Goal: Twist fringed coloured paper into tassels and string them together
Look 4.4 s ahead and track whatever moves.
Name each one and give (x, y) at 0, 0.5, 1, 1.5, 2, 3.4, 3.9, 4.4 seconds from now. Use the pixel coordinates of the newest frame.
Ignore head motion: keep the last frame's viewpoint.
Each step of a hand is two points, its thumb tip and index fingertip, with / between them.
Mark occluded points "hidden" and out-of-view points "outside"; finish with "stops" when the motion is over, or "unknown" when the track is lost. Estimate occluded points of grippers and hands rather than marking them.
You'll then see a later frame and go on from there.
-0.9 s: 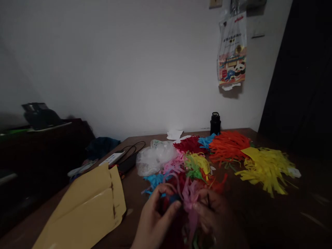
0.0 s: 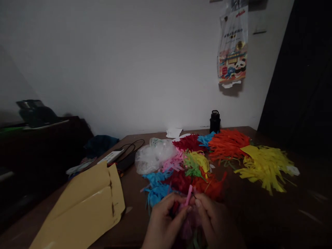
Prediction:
pink fringed paper tassel: (189, 213) (182, 206) (187, 217) (192, 230) (193, 231) hidden hidden hidden
blue fringed paper tassel: (158, 190) (158, 190) (158, 190) (158, 190) (158, 190) (158, 190) (143, 197) (154, 205)
dark red fringed paper tassel: (165, 211) (160, 212) (168, 224) (178, 238) (179, 239) hidden hidden hidden
left hand: (191, 206)/(189, 210) (190, 225)/(200, 219) (184, 223)/(189, 193) (180, 208)/(182, 208) (180, 210)/(182, 212) unknown
right hand: (198, 202)/(189, 208) (195, 199)/(190, 207) (188, 222)/(187, 228) (192, 210)/(188, 225) (192, 212)/(193, 232) unknown

